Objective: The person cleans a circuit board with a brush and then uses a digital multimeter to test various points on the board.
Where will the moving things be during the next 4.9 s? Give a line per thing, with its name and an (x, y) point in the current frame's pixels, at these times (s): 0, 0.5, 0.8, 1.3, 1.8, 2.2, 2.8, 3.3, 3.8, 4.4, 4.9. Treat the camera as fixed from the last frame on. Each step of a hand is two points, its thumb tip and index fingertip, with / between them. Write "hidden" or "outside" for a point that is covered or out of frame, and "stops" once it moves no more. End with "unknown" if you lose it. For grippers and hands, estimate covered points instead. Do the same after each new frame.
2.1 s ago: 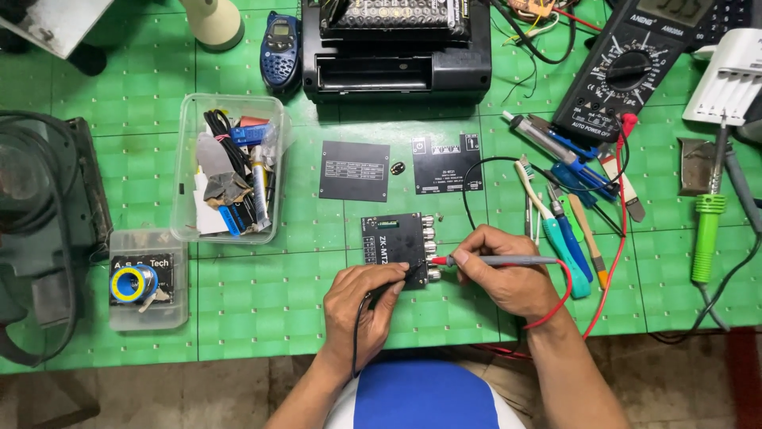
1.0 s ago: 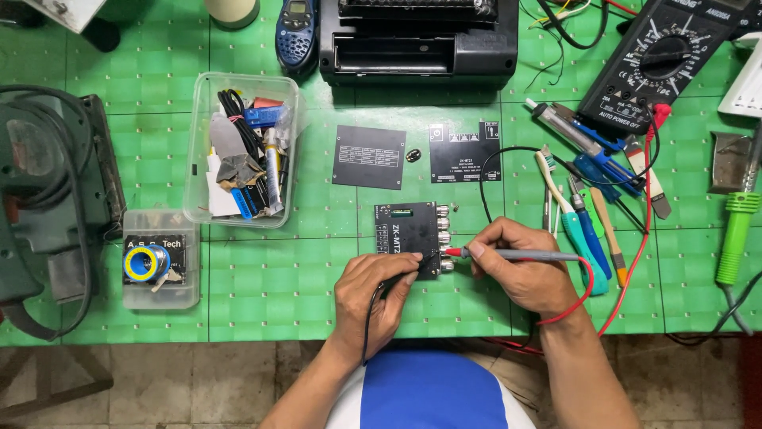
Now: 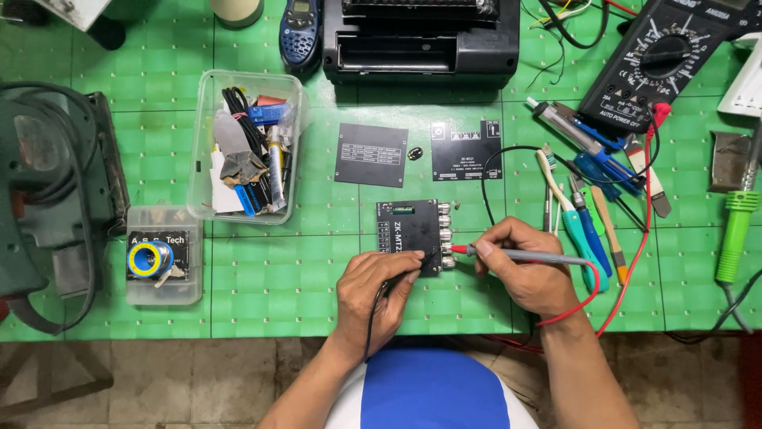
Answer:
red and grey multimeter probe: (513, 254) (507, 253) (509, 254) (509, 253) (508, 254) (509, 253) (508, 253) (512, 248) (516, 244) (488, 243) (489, 240)
left hand: (417, 268)/(419, 267) (417, 268)/(420, 267) (419, 270)/(422, 269) (419, 268)/(423, 269) (419, 270)/(423, 269) (419, 269)/(423, 268) (417, 269)/(422, 266) (413, 260)/(415, 256) (414, 255)/(418, 251) stops
right hand: (479, 245)/(480, 253) (474, 245)/(475, 254) (473, 244)/(474, 255) (472, 245)/(474, 254) (474, 245)/(474, 254) (472, 245)/(475, 254) (473, 244)/(476, 254) (480, 234)/(475, 235) (483, 231)/(476, 227) (456, 227)/(466, 224) (450, 232)/(465, 225)

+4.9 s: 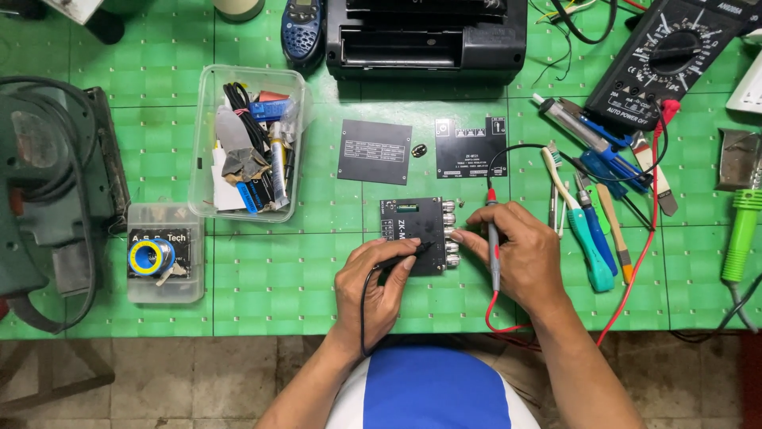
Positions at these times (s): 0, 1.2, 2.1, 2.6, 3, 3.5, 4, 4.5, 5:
red and grey multimeter probe: (493, 238) (530, 224) (510, 243) stops
right hand: (454, 230)/(469, 223) (493, 217)/(489, 206) (474, 230)/(474, 228) (474, 229)/(474, 236) (472, 230)/(472, 237) (470, 229)/(471, 236) (471, 234)/(476, 245) (472, 235)/(472, 242) (471, 234)/(472, 239)

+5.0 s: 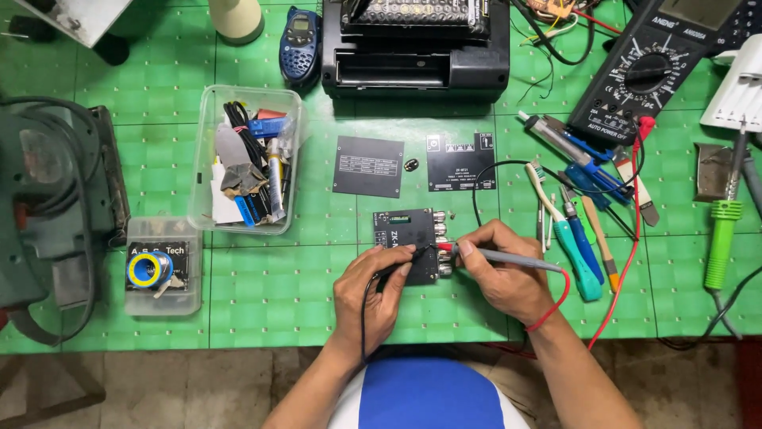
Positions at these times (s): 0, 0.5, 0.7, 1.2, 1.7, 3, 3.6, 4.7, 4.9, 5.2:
red and grey multimeter probe: (494, 256) (498, 253) (495, 252) (496, 251) (498, 250) (499, 249) (490, 271) (478, 270) stops
right hand: (461, 245)/(463, 250) (464, 234)/(463, 241) (461, 235)/(459, 242) (460, 235)/(459, 242) (462, 233)/(461, 241) (463, 234)/(462, 244) (474, 253)/(456, 247) (467, 250)/(444, 243) stops

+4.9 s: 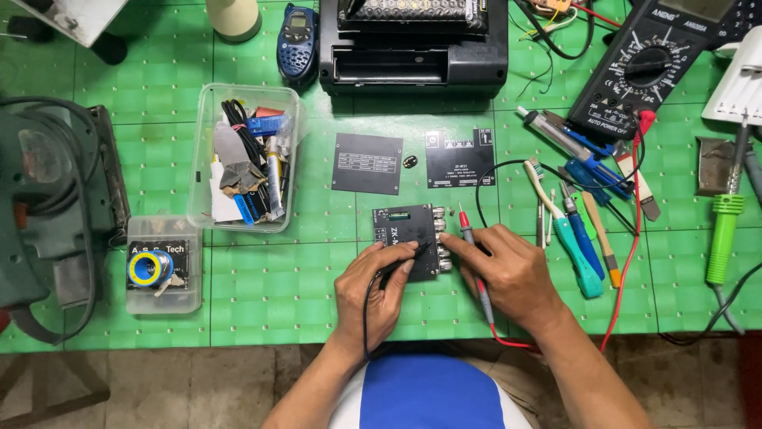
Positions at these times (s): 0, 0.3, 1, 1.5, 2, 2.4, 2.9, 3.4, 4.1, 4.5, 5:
red and grey multimeter probe: (476, 267) (476, 268) (506, 225) (502, 222) (502, 223) (511, 226) (475, 260) stops
right hand: (465, 249)/(445, 238) (463, 249)/(444, 240) (474, 223)/(462, 226) (469, 221)/(464, 222) (467, 224)/(463, 228) (476, 224)/(471, 226) (472, 248)/(449, 233) (470, 247)/(445, 233) stops

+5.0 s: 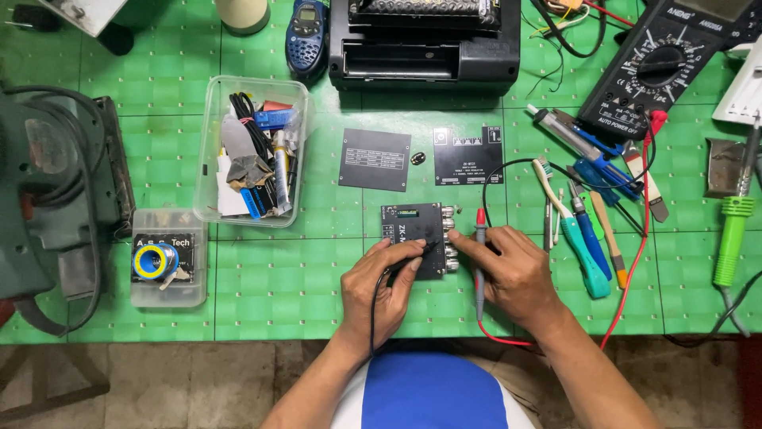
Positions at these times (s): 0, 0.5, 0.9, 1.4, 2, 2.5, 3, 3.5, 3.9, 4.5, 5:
red and grey multimeter probe: (480, 265) (481, 265) (481, 264) (510, 258) (511, 244) stops
right hand: (474, 248)/(453, 238) (470, 248)/(452, 241) (472, 248)/(452, 238) (481, 245)/(468, 223) (480, 232)/(475, 237) (479, 234)/(477, 245) stops

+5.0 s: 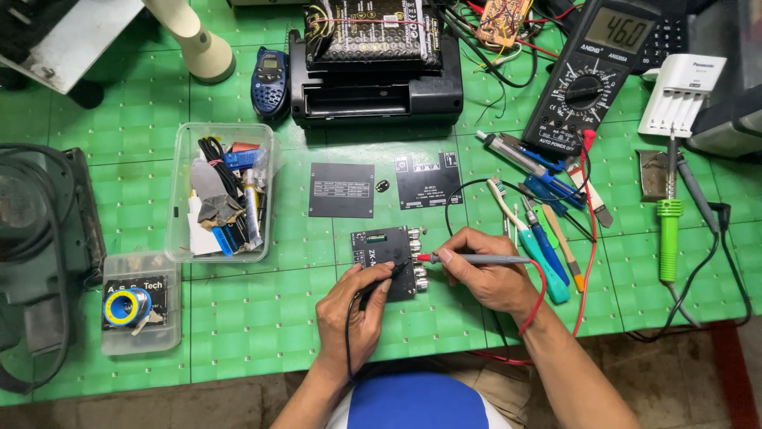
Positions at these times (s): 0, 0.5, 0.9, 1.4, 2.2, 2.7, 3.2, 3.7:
red and grey multimeter probe: (472, 259) (472, 258) (470, 258) (473, 257) (468, 246) (462, 234) (462, 233) (467, 239)
right hand: (441, 253)/(442, 263) (441, 253)/(442, 263) (439, 252)/(443, 264) (441, 252)/(441, 261) (435, 243)/(440, 256) (429, 234)/(441, 253) (428, 238)/(438, 252) (434, 245)/(439, 253)

